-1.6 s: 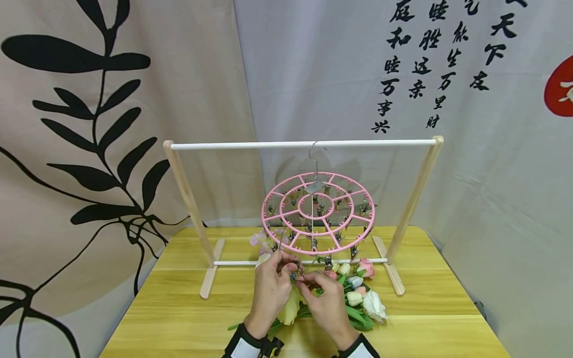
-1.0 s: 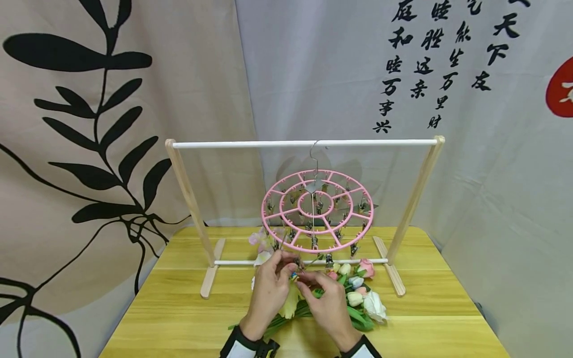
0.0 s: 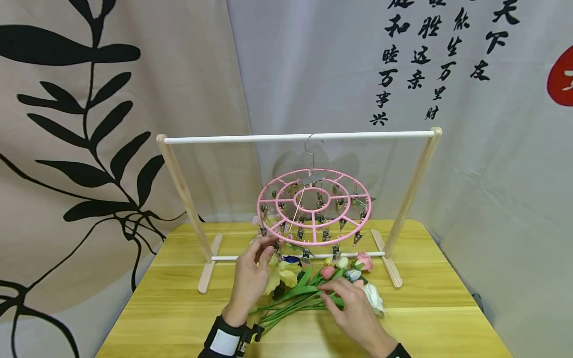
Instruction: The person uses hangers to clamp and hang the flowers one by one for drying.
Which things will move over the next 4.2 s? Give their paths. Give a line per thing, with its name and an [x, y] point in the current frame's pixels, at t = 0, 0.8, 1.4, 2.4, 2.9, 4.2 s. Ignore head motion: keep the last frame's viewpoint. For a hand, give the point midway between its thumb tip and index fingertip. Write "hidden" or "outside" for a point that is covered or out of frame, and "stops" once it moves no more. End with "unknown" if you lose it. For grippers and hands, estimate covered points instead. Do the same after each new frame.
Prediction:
dark pink tulip: [328, 271] [328, 271] [328, 271] [328, 271] [328, 271] [342, 285]
left hand: [272, 242] [259, 233] [254, 255] [274, 307] [270, 309] [260, 274]
right hand: [316, 294] [317, 300] [304, 303] [278, 303] [277, 307] [287, 286]

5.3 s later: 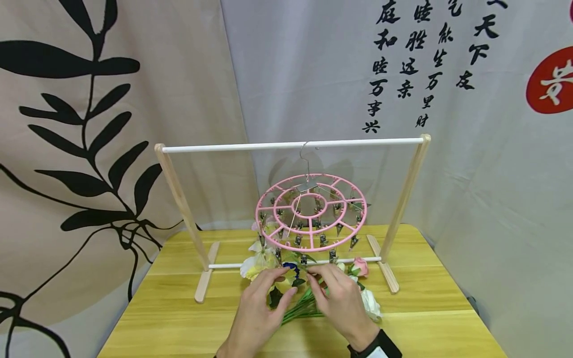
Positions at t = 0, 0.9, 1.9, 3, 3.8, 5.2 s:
dark pink tulip: hidden [324, 310] [309, 317] [299, 318] [285, 314] hidden
left hand: [289, 279] [307, 266] [309, 263] [298, 260] [293, 258] [288, 260]
right hand: [304, 276] [321, 271] [321, 270] [314, 267] [309, 267] [303, 268]

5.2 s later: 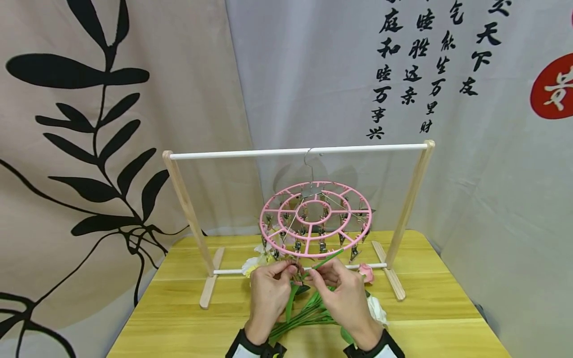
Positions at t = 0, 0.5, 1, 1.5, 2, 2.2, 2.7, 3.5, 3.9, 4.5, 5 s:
left hand: [293, 265] [299, 263] [295, 266] [278, 256] [272, 251] [271, 249] [263, 254] [282, 292] [287, 299] [279, 281] [293, 273]
right hand: [308, 273] [311, 272] [309, 277] [315, 291] [315, 310] [315, 316] [312, 314] [313, 320] [313, 311] [324, 290] [331, 285]

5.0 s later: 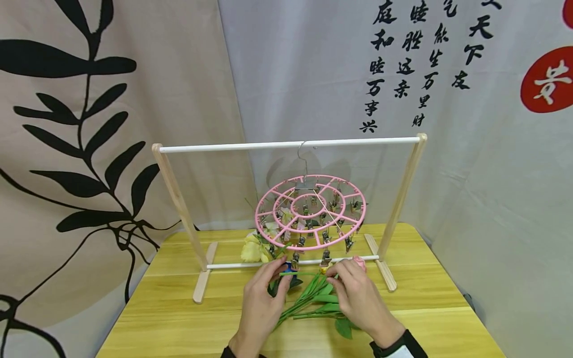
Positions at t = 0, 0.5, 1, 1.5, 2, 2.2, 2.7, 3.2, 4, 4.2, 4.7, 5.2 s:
cream white tulip: hidden hidden [308, 307] hidden hidden hidden hidden hidden hidden [277, 287] [261, 269] [261, 270]
left hand: [287, 267] [292, 256] [294, 257] [291, 259] [288, 260] [287, 261] [288, 264] [288, 264] [278, 254] [270, 251] [258, 244] [251, 235]
right hand: [324, 278] [321, 274] [311, 275] [309, 269] [305, 269] [304, 269] [300, 268] [297, 267] [304, 281] [308, 289] [313, 300] [308, 310]

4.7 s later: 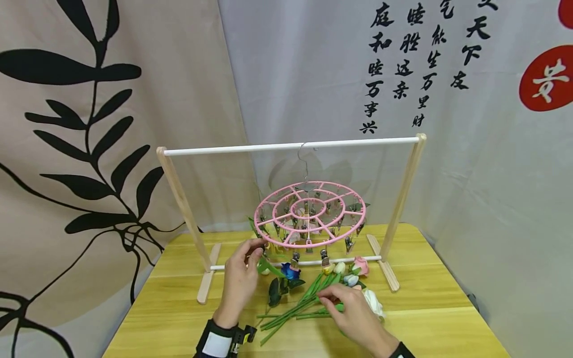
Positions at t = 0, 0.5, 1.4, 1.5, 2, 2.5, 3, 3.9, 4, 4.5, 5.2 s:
light blue tulip: [351, 280] [351, 280] [351, 280] [350, 281] [336, 290] [319, 301] [311, 295] [304, 301] [303, 301] [302, 300] [298, 299]
left hand: [260, 244] [253, 236] [253, 259] [256, 265] [272, 273] [299, 258] [303, 256] [302, 258] stops
right hand: [314, 299] [310, 309] [301, 302] [303, 297] [312, 280] [320, 268] [321, 267] [319, 264] [319, 265] [318, 264] [313, 269]

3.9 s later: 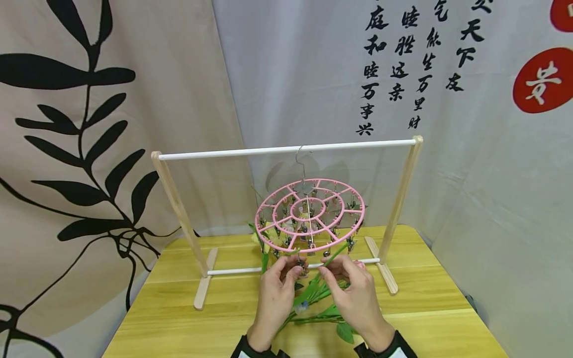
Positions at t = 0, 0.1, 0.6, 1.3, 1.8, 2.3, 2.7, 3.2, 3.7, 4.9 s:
light blue tulip: [303, 305] [302, 306] [301, 304] [297, 303] [291, 304] [289, 300] [288, 297] [287, 294] [284, 296] [288, 293]
left hand: [300, 262] [300, 262] [301, 262] [297, 262] [295, 264] [294, 264] [295, 262] [292, 262] [289, 263] [291, 302]
right hand: [317, 268] [317, 268] [316, 268] [311, 273] [307, 276] [303, 274] [302, 275] [305, 279] [311, 285] [316, 313]

